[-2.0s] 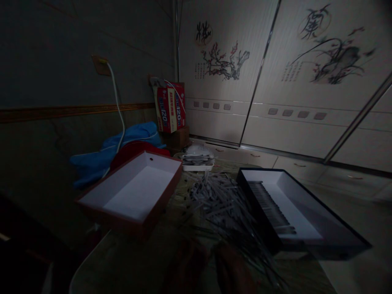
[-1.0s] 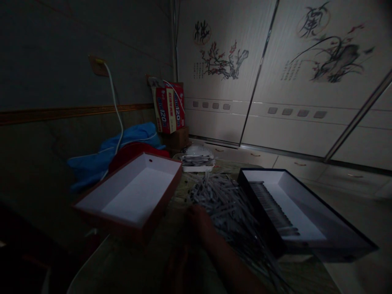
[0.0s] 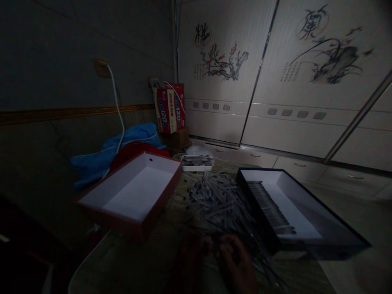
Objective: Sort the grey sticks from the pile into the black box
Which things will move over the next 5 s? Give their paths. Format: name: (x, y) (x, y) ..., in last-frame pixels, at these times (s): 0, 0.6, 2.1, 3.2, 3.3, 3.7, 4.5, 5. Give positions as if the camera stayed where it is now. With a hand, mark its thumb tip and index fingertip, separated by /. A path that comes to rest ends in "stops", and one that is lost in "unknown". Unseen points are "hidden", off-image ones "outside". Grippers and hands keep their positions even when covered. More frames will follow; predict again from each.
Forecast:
thin grey stick: (206, 235) (206, 235) (207, 236) (204, 234) (204, 235) (202, 234) (200, 239) (197, 226)
left hand: (204, 238)/(202, 237) (205, 240)/(204, 239) (207, 242)/(206, 240) (208, 242)/(207, 239) (207, 241)/(206, 238) (208, 242)/(206, 239) (208, 245)/(206, 241) (205, 239)/(206, 239)
right hand: (222, 246)/(220, 243) (220, 246)/(219, 246) (221, 252)/(213, 251) (221, 253)/(214, 251) (220, 252)/(214, 250) (219, 252)/(214, 250) (224, 251)/(213, 262) (226, 235)/(218, 232)

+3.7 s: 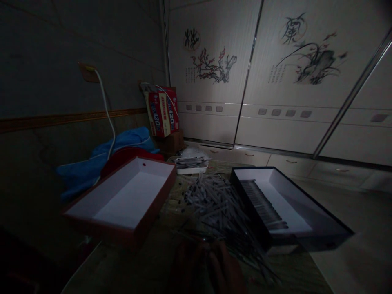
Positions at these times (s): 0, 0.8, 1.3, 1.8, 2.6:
thin grey stick: (197, 238) (195, 242) (192, 229) (197, 228) (214, 240)
left hand: (202, 245)/(201, 242) (203, 248)/(201, 244) (200, 242)/(201, 242) (201, 247)/(201, 246) (197, 256)/(199, 249)
right hand: (214, 254)/(209, 252) (219, 252)/(209, 265) (221, 236)/(214, 234) (220, 237)/(211, 231) (237, 234)/(234, 228)

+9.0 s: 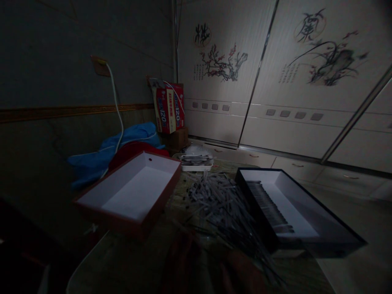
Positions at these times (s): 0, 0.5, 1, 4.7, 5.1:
thin grey stick: hidden (183, 229) (212, 242) (201, 237) (201, 236)
right hand: (224, 269)/(218, 254) (222, 264)/(220, 259) (231, 242)/(222, 230) (217, 262)/(211, 250) (215, 254)/(209, 251)

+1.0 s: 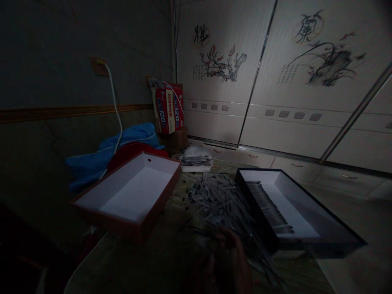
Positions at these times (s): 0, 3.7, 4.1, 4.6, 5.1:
thin grey stick: (211, 243) (200, 238) stops
left hand: (200, 249)/(204, 247) (199, 243)/(196, 240) (200, 239)/(201, 243) (200, 240)/(199, 239) (202, 243)/(200, 240)
right hand: (230, 243)/(221, 231) (216, 263)/(211, 251) (215, 255)/(209, 252) (216, 255)/(207, 252) (219, 263)/(213, 255)

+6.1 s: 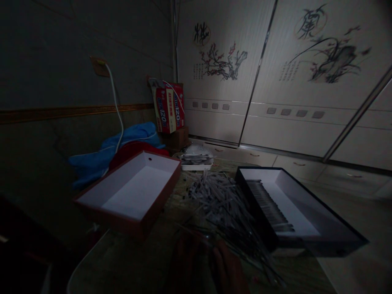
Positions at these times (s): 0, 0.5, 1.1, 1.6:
thin grey stick: (198, 234) (199, 235) (191, 231) (189, 223)
right hand: (217, 251)/(210, 254) (217, 257)/(210, 250) (218, 230)/(214, 241) (221, 219)/(215, 217)

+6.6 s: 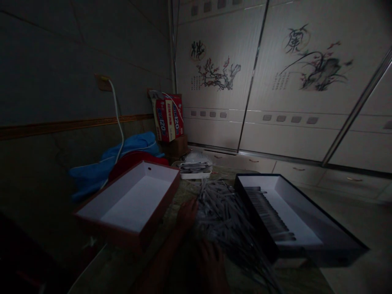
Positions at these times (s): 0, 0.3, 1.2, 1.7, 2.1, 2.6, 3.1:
left hand: (196, 206)/(199, 202) (194, 215)/(198, 214) (205, 221)/(199, 217) (224, 240)/(213, 223) (209, 264)/(210, 244) outside/(224, 288) (214, 286)/(219, 275)
right hand: (192, 265)/(190, 252) (219, 245)/(209, 235) (213, 222)/(207, 225) (241, 291)/(237, 281) (236, 286)/(223, 276) outside/(249, 276) (258, 290)/(253, 275)

